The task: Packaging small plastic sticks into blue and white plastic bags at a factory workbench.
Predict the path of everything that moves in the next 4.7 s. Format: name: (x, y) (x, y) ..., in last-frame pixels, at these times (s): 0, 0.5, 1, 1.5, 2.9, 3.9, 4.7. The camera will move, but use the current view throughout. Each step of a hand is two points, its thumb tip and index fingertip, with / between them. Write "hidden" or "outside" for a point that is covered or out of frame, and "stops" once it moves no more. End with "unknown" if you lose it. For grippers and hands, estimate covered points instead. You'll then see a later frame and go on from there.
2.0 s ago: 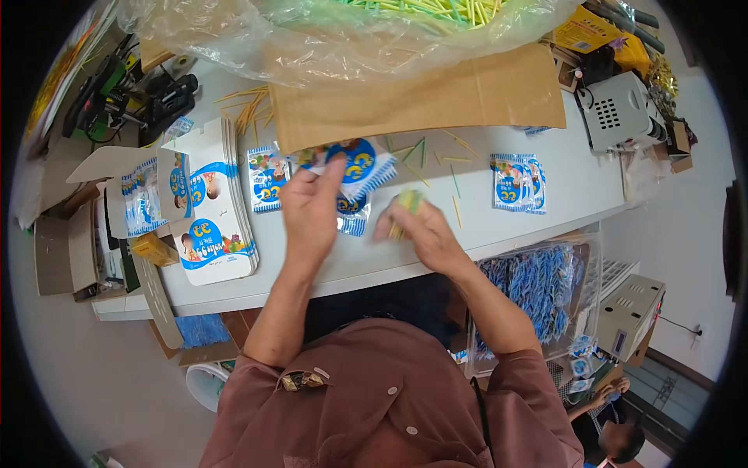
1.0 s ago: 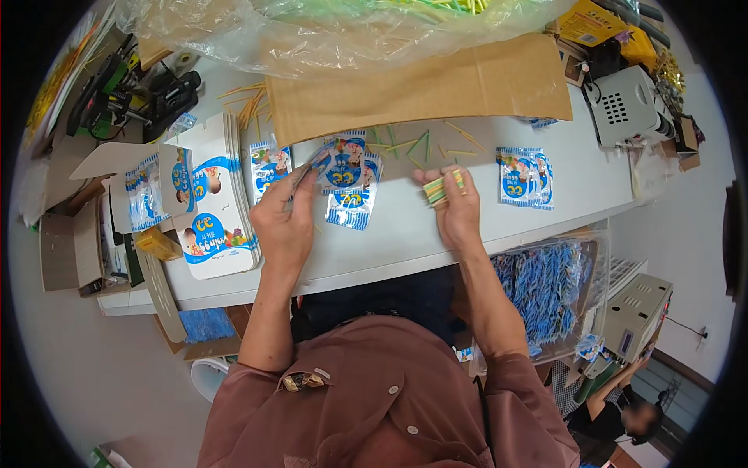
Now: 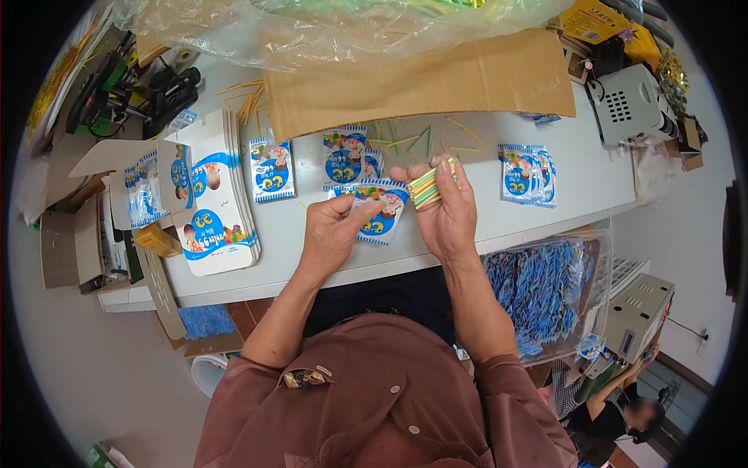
blue and white plastic bag: (376, 211) (395, 231) (394, 231) (387, 219) (510, 172) stops
blue and white plastic bag: (344, 156) (344, 156) (344, 156) (344, 156) (335, 163) (311, 182) (325, 168)
bundle of yellow sticks: hidden hidden hidden hidden hidden outside (435, 206)
left hand: (376, 204)/(381, 206) (391, 223)/(396, 233) (389, 224)/(391, 233) (388, 217)/(394, 209) (330, 173)/(328, 169) (336, 178)/(337, 172) (321, 182)/(335, 159)
right hand: (450, 164)/(435, 160) (462, 156)/(444, 151) (428, 177)/(415, 173) (413, 195)/(389, 167) outside outside (436, 211)/(422, 229)

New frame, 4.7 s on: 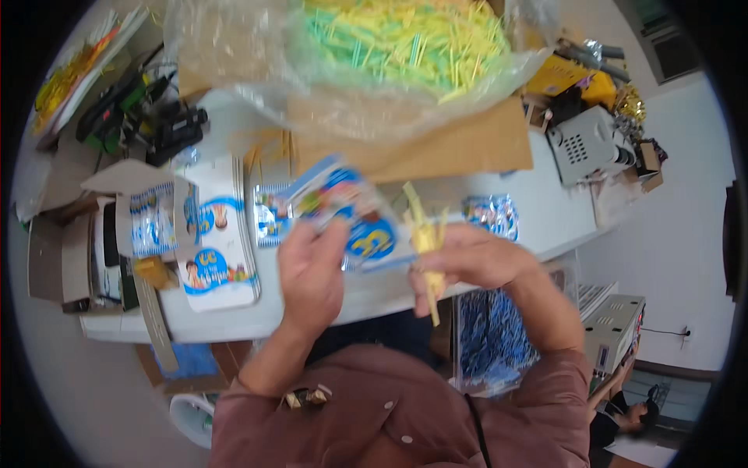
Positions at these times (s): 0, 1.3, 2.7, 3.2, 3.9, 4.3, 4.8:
blue and white plastic bag: (348, 216) (361, 225) (383, 273) (390, 272) (390, 279) (388, 275) (421, 239)
bundle of yellow sticks: (425, 248) (398, 259) (441, 230) (432, 236) (416, 246) hidden hidden
left hand: (338, 228)/(347, 210) (350, 229)/(364, 223) (379, 273)/(380, 277) (382, 267)/(386, 270) (386, 271)/(388, 278) (390, 271)/(394, 270) (369, 241)/(357, 231)
right hand: (426, 251)/(415, 267) (397, 251)/(394, 239) (456, 216)/(453, 207) (449, 218)/(445, 209) (425, 231)/(417, 222) (401, 242)/(380, 227) (427, 232)/(421, 225)

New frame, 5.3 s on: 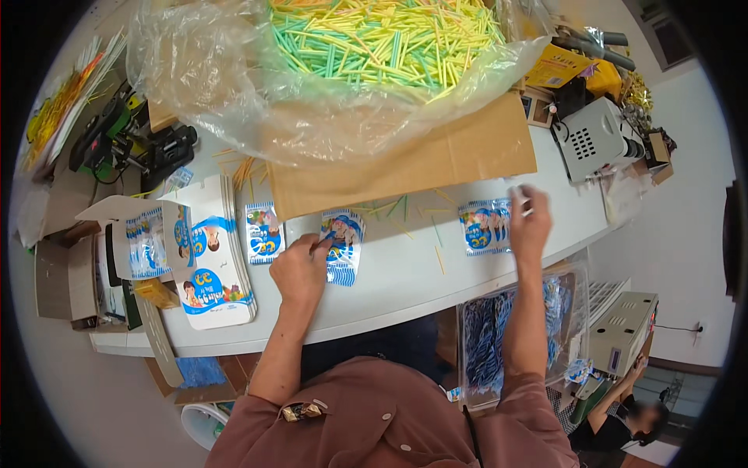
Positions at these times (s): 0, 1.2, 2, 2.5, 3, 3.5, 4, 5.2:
blue and white plastic bag: (340, 240) (373, 217) (419, 175) (440, 206) (431, 209) (422, 213) (359, 225) (399, 223)
bundle of orange and yellow sticks: hidden hidden hidden hidden hidden outside outside (411, 252)
left hand: (324, 242)/(315, 241) (343, 245)/(349, 242) (381, 207)/(383, 196) (413, 234)/(416, 221) unknown
right hand: (513, 193)/(521, 189) (513, 157)/(516, 147) (496, 155)/(498, 144) (481, 24)/(473, 11) outside outside outside (423, 230)/(402, 216)

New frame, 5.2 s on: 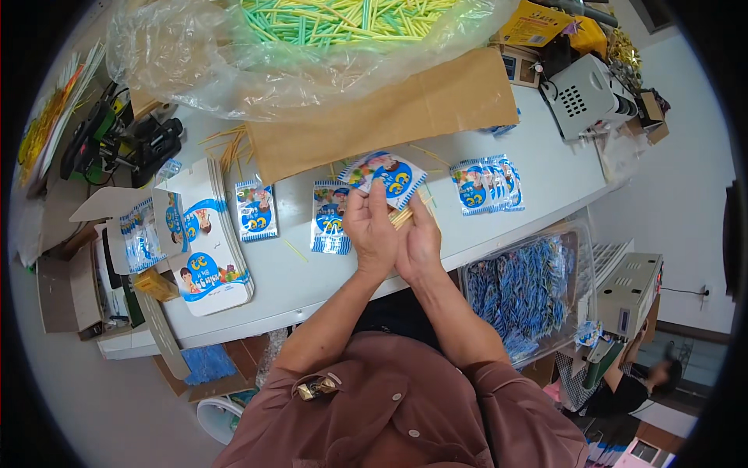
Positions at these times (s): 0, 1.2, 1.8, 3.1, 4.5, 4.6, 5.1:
blue and white plastic bag: (385, 178) (342, 188) (372, 223) (387, 244) (462, 184) (463, 191) (463, 191)
bundle of orange and yellow sticks: (404, 214) (415, 199) (433, 197) (407, 211) hidden hidden hidden
left hand: (378, 184)/(383, 197) (329, 195)/(337, 191) (369, 225)/(372, 223) (378, 244)/(384, 245) (324, 218)/(307, 211) (322, 216)/(308, 213) (313, 209)/(308, 202)
right hand: (414, 191)/(392, 179) (404, 194)/(407, 184) (446, 178)/(441, 171) (416, 193)/(404, 188) (455, 199)/(462, 192) (445, 215)/(450, 213) (411, 168)/(410, 162)

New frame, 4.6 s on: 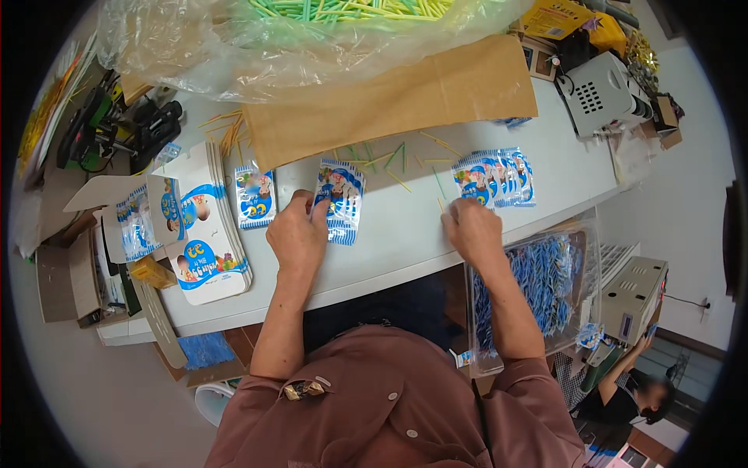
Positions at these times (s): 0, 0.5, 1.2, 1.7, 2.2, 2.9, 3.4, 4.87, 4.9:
blue and white plastic bag: (340, 193) (326, 192) (321, 198) (294, 204) (286, 218) (360, 180) (357, 162) (354, 170) (356, 169)
bundle of orange and yellow sticks: hidden hidden hidden hidden outside (436, 207) (415, 197) (421, 196) (422, 196)
left hand: (325, 203)/(311, 199) (316, 196)/(311, 188) (313, 198)/(310, 190) (302, 209)/(300, 195) (298, 203)/(293, 194) (354, 202)/(361, 190) (346, 172)/(358, 170) (338, 177)/(349, 182) (341, 177)/(352, 182)
right hand: (454, 206)/(460, 205) (422, 156)/(421, 149) outside outside outside (446, 195)/(434, 188) (404, 200)/(391, 193) (418, 190)/(414, 190) (418, 188)/(414, 189)

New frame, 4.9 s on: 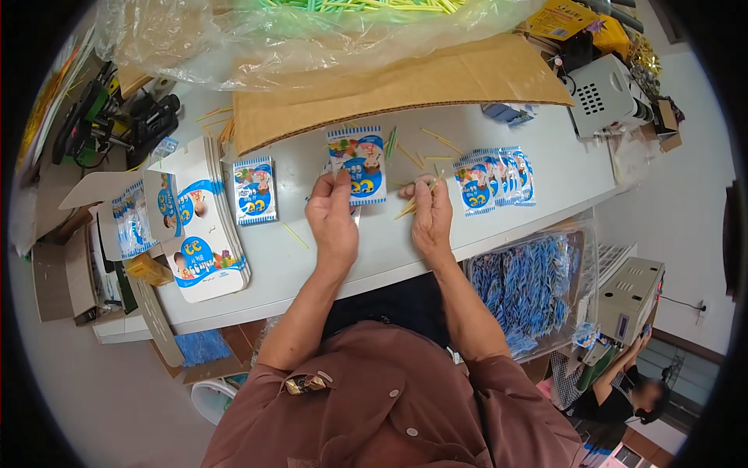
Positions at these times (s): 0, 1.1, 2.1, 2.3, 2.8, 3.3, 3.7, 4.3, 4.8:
blue and white plastic bag: (356, 166) (470, 150) (409, 142) (406, 160) (404, 172) (343, 199) (359, 169) (378, 166) (334, 161)
bundle of orange and yellow sticks: (422, 194) hidden (421, 192) (434, 188) (443, 201) (473, 198) (413, 214) (397, 212) (461, 211)
left hand: (342, 174)/(352, 179) (449, 157)/(451, 151) (397, 150)/(395, 150) (396, 175)/(392, 171) (388, 186)/(393, 186) (327, 211)/(338, 212) (337, 185)/(354, 179) (363, 178)/(373, 173) (319, 175)/(331, 170)
right hand: (418, 186)/(414, 187) (406, 190)/(408, 176) (415, 186)/(408, 182) (425, 180)/(419, 181) (468, 171)/(454, 177) (493, 159)/(480, 167) (441, 163)/(428, 169) (414, 182)/(395, 176) (445, 199)/(446, 213)

